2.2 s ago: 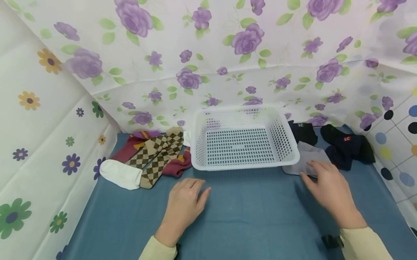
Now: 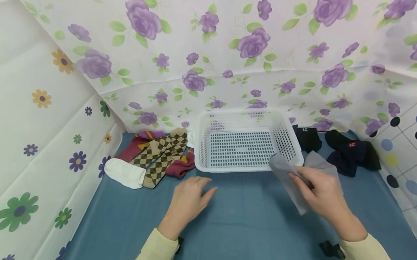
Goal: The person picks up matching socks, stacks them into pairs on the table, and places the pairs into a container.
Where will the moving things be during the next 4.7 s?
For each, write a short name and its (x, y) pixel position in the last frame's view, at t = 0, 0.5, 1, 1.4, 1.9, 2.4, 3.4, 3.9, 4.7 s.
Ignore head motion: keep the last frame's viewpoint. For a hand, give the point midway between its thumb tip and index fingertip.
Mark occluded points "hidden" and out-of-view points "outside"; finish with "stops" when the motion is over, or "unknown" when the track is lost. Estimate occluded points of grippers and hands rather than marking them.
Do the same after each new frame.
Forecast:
gray sock: (289, 181) (263, 196) (255, 194) (245, 189) (243, 181) (244, 180) (244, 200) stops
left hand: (212, 183) (243, 182) (236, 182) (219, 171) (207, 166) (204, 163) (208, 185) stops
right hand: (286, 174) (253, 183) (253, 196) (261, 193) (271, 177) (275, 173) (271, 191) stops

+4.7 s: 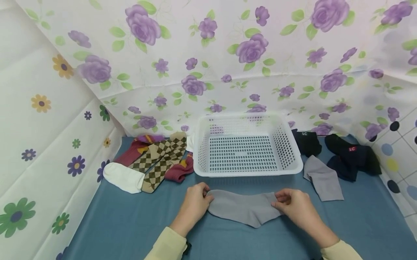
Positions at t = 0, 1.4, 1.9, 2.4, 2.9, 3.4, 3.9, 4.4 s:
gray sock: (324, 178) (324, 178) (324, 178) (324, 178) (317, 170) (316, 171) (317, 162) (312, 173)
left hand: (209, 191) (215, 202) (211, 200) (206, 190) (205, 193) stops
right hand: (269, 198) (262, 208) (262, 208) (294, 185) (310, 180) (319, 182) (325, 166) (326, 160)

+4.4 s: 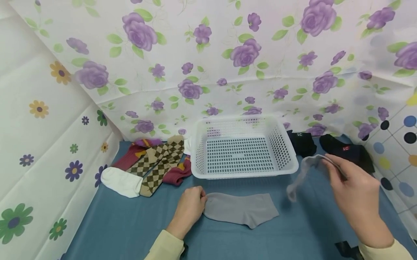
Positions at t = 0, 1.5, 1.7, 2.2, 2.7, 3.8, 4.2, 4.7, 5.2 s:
gray sock: (304, 170) (246, 186) (241, 186) (245, 190) (246, 189) (243, 207) stops
left hand: (204, 196) (231, 188) (221, 182) (217, 185) (209, 180) (214, 201) (212, 196) (213, 193) (207, 191)
right hand: (319, 159) (262, 177) (262, 183) (271, 185) (272, 186) (265, 208) (266, 197) (261, 199) (267, 204)

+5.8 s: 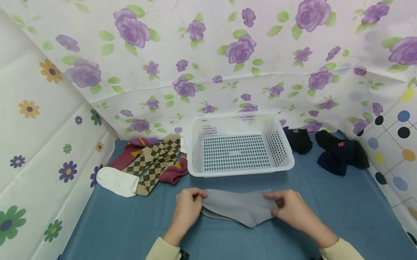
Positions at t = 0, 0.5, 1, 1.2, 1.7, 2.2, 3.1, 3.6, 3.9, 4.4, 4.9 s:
gray sock: (240, 207) (239, 205) (238, 206) (238, 207) (237, 206) (237, 207) (238, 206) (238, 206) (238, 206) (237, 207) (238, 195)
left hand: (202, 194) (201, 194) (201, 196) (201, 196) (215, 199) (214, 203) (202, 188) (203, 195) (203, 199) (204, 198) (204, 190)
right hand: (263, 202) (263, 199) (262, 200) (262, 200) (250, 205) (251, 209) (262, 196) (262, 199) (261, 202) (259, 200) (264, 190)

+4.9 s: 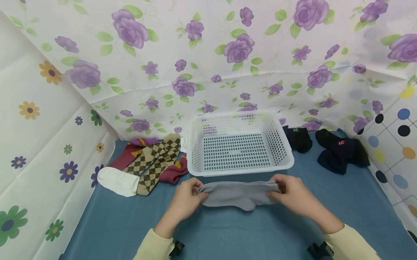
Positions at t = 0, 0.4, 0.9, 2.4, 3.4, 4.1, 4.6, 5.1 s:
gray sock: (238, 194) (239, 173) (238, 146) (237, 143) (236, 147) stops
left hand: (204, 190) (203, 169) (204, 145) (210, 133) (209, 133) (209, 129) (204, 119) (194, 137)
right hand: (263, 189) (268, 167) (266, 142) (257, 138) (256, 140) (256, 134) (261, 118) (274, 137)

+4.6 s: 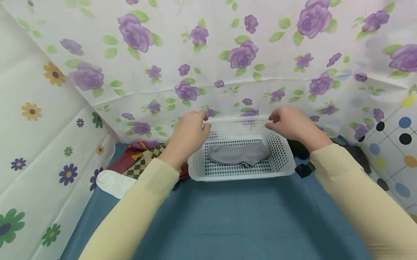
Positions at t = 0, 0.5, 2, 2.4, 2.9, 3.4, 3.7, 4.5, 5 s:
black sock with white logo: (299, 149) (299, 149) (299, 149) (297, 142) (305, 150) (285, 148) (249, 171) (236, 193) (241, 198)
left hand: (206, 123) (196, 142) (202, 198) (203, 202) (207, 206) (209, 196) (216, 178) (227, 185) (225, 189)
right hand: (264, 124) (276, 143) (289, 146) (290, 152) (304, 152) (282, 157) (251, 179) (233, 182) (240, 188)

